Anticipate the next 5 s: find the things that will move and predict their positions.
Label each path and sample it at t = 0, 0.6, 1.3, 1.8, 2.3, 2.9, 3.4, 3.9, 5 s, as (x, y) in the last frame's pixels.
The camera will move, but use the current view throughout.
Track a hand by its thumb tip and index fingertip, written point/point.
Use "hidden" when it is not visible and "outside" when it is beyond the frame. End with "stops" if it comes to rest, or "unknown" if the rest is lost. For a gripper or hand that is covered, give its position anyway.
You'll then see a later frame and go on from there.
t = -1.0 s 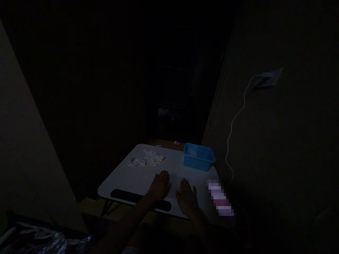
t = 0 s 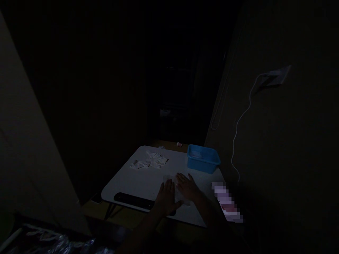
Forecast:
clear plastic disposable glove: (176, 187) (179, 188) (179, 188) (177, 188) (183, 186) (178, 194) (177, 192) (177, 191) (184, 189)
left hand: (183, 201)/(174, 184) (182, 200)/(174, 182) (172, 188)/(174, 179) (176, 206)/(179, 205) (178, 182)/(179, 185) (174, 184)/(172, 185) (171, 184)/(172, 184) (168, 186)/(170, 185) (172, 186)/(174, 177)
right hand: (177, 184)/(174, 177) (185, 194)/(186, 183) (184, 193)/(186, 183) (189, 193)/(184, 186) unknown

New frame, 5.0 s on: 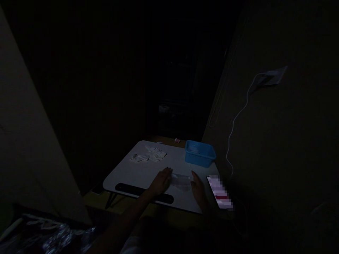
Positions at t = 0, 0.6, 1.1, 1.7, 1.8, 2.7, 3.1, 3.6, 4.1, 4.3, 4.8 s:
clear plastic disposable glove: (181, 181) (181, 185) (181, 186) (175, 180) (175, 180) (176, 180) (181, 169) (180, 182) stops
left hand: (170, 178)/(172, 170) (171, 184)/(174, 173) (169, 186)/(174, 183) (162, 172)/(160, 170) (162, 174)/(160, 169) (165, 171)/(168, 171) (168, 163)/(170, 163) (169, 186)/(174, 180) (172, 184)/(174, 181) (174, 187)/(172, 186) (173, 187)/(175, 181)
right hand: (193, 182)/(192, 171) (191, 182)/(190, 172) (192, 182)/(189, 174) (193, 180)/(192, 173) (192, 181)/(191, 174) (190, 181)/(188, 182) (193, 166)/(191, 169) (200, 180)/(197, 175) (192, 187)/(189, 184) (195, 182)/(193, 175) (181, 186)/(183, 179)

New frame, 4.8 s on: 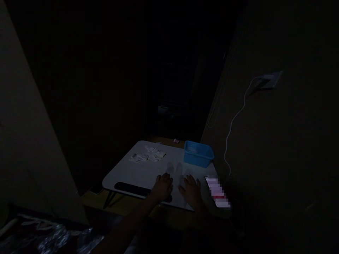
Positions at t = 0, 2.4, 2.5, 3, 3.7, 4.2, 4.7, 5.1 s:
left hand: (172, 186)/(173, 180) (157, 173)/(155, 167) (156, 173)/(155, 167) (156, 172)/(155, 167) (158, 168)/(157, 169) (174, 169)/(173, 169) (161, 176)/(161, 168) (161, 176)/(161, 171)
right hand: (179, 186)/(182, 179) (194, 183)/(191, 172) (197, 183)/(193, 175) (194, 184)/(192, 178) stops

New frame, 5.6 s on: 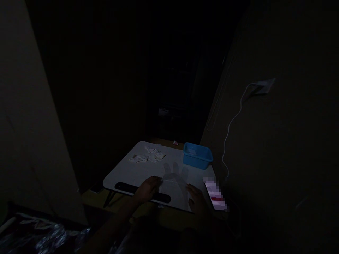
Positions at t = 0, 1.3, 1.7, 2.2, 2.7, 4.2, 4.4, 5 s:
clear plastic disposable glove: (174, 182) (175, 177) (174, 179) (175, 177) (174, 176) (178, 176) (178, 174) (178, 177)
left hand: (157, 189)/(165, 183) (164, 161)/(166, 159) (162, 167)/(163, 167) (165, 177)/(166, 171) (169, 180)/(174, 171) (172, 181)/(175, 172) (172, 183)/(174, 175) (172, 181)/(173, 175)
right hand: (193, 201)/(186, 188) (186, 169)/(185, 165) (192, 173)/(190, 172) (185, 170)/(184, 168) (177, 177)/(176, 169) (180, 183)/(182, 174) (174, 183)/(175, 175) (184, 180)/(186, 173)

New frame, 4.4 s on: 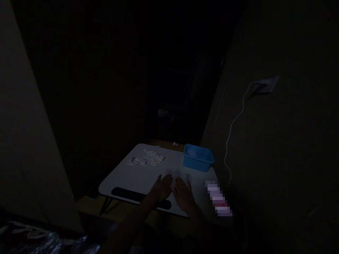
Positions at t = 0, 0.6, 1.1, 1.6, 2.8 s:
left hand: (172, 188)/(174, 179) (171, 186)/(172, 179) (174, 186)/(171, 175) (172, 180)/(172, 172) (175, 189)/(176, 191)
right hand: (174, 188)/(174, 179) (184, 185)/(186, 177) (177, 184)/(178, 177) (181, 182)/(181, 174) (191, 178)/(190, 174)

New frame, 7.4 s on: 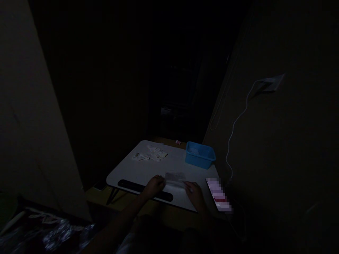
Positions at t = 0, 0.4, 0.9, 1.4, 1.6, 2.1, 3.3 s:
left hand: (164, 183)/(164, 187) (163, 180)/(165, 180) (162, 179)/(165, 175) (166, 185)/(169, 177) (166, 180)/(168, 178) (167, 186)/(167, 176) (167, 186)/(166, 175)
right hand: (188, 188)/(183, 183) (185, 184)/(183, 179) (184, 182)/(184, 177) (185, 182)/(184, 176) (185, 182)/(184, 177) (187, 182)/(185, 177) (174, 185)/(176, 177)

